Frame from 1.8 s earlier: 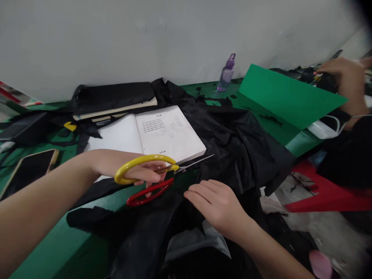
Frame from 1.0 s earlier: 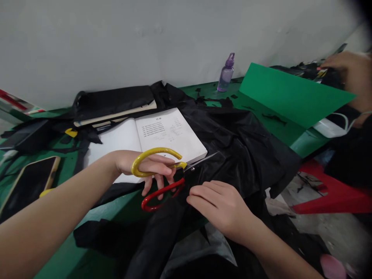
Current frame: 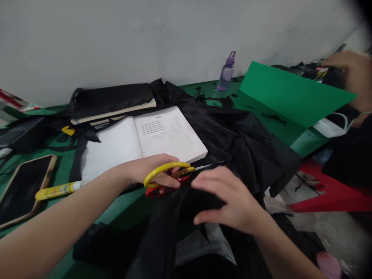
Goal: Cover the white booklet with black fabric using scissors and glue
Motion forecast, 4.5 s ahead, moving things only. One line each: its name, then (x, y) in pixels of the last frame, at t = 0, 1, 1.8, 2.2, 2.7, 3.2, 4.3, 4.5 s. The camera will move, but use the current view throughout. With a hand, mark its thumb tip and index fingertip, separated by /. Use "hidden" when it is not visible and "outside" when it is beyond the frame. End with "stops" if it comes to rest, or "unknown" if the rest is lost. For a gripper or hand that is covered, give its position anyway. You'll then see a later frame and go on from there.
scissors with red and yellow handles: (179, 174) (141, 187) (172, 187) (152, 204) (182, 178) (199, 166) (196, 165) (196, 165)
large black fabric sheet: (224, 163) (219, 182) (221, 174) (224, 172) (225, 171) (227, 169) (223, 180) (224, 179)
left hand: (180, 186)/(173, 176) (129, 196)/(141, 183) unknown
right hand: (200, 212)/(198, 184) (231, 162)/(229, 145) (191, 206)/(195, 215) (204, 201)/(192, 190) (215, 201)/(208, 202) (215, 199)/(210, 203) (241, 153)/(238, 141) (242, 151)/(239, 140)

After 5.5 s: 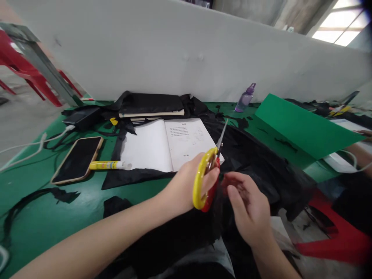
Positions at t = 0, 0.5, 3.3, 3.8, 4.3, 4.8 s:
scissors with red and yellow handles: (210, 170) (249, 164) hidden hidden (263, 181) (262, 180)
large black fabric sheet: (241, 167) (241, 167) (234, 199) (230, 194) (229, 195) (228, 197)
left hand: (219, 168)/(215, 168) (249, 176)/(241, 169) (229, 166)/(230, 169) stops
right hand: (230, 188)/(226, 177) (245, 183)/(245, 167) unknown

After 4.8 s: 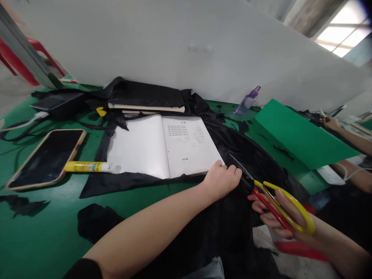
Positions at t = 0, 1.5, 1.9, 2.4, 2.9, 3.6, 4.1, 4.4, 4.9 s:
scissors with red and yellow handles: (269, 195) (256, 178) (259, 184) (256, 178) (255, 175) (249, 166) (245, 160) stops
right hand: (271, 192)/(256, 198) (251, 176)/(248, 187) (252, 178)/(250, 192) (249, 172)/(248, 184) (251, 168)/(249, 184) (244, 162)/(247, 175) (241, 151)/(243, 169) (236, 153)/(241, 168) (241, 155)/(242, 166)

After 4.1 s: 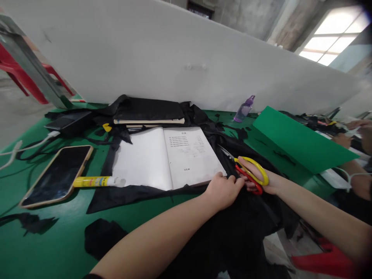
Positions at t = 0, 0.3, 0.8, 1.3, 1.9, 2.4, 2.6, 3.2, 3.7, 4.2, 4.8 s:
scissors with red and yellow handles: (244, 167) (244, 167) (245, 166) (241, 160) (243, 161) (234, 153) (232, 153) (228, 148) (225, 144) (229, 148) (224, 140)
right hand: (239, 159)/(243, 176) (236, 161)/(241, 175) (240, 163)/(243, 174) (235, 152)/(237, 168) (240, 155)/(240, 169) (230, 144)/(233, 161) (227, 145)/(233, 159) (226, 140)/(232, 154) (220, 136)/(224, 150) (228, 140)/(232, 156) (224, 129)/(225, 147)

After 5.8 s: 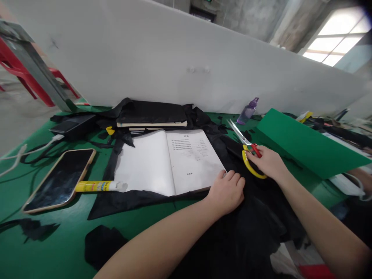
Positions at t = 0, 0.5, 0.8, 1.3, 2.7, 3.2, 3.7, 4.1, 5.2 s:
scissors with red and yellow handles: (249, 150) (252, 160) (253, 164) (253, 164) hidden (273, 146) (254, 156) (250, 154) (230, 143)
left hand: (244, 190)/(244, 182) (246, 194)/(243, 182) (246, 195)/(241, 183) (243, 196)/(238, 186) (238, 186)/(236, 184) (234, 183)/(242, 172) (243, 197)/(237, 194) (242, 196)/(236, 195) (241, 195)/(236, 195)
right hand: (243, 154)/(251, 156) (250, 151)/(258, 146) (232, 147)/(235, 147) (239, 136)/(239, 135) unknown

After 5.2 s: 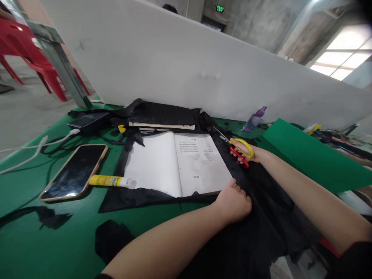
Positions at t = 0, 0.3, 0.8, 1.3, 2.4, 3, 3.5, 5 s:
scissors with red and yellow handles: (240, 150) (236, 147) (232, 145) (239, 149) (245, 151) (245, 151) (245, 151) hidden
large black fabric sheet: (256, 225) (256, 224) (255, 226) (254, 226) hidden (230, 214) stops
yellow glue tube: (112, 181) (112, 181) (112, 181) (112, 181) (112, 181) (112, 181) (112, 181) (18, 163)

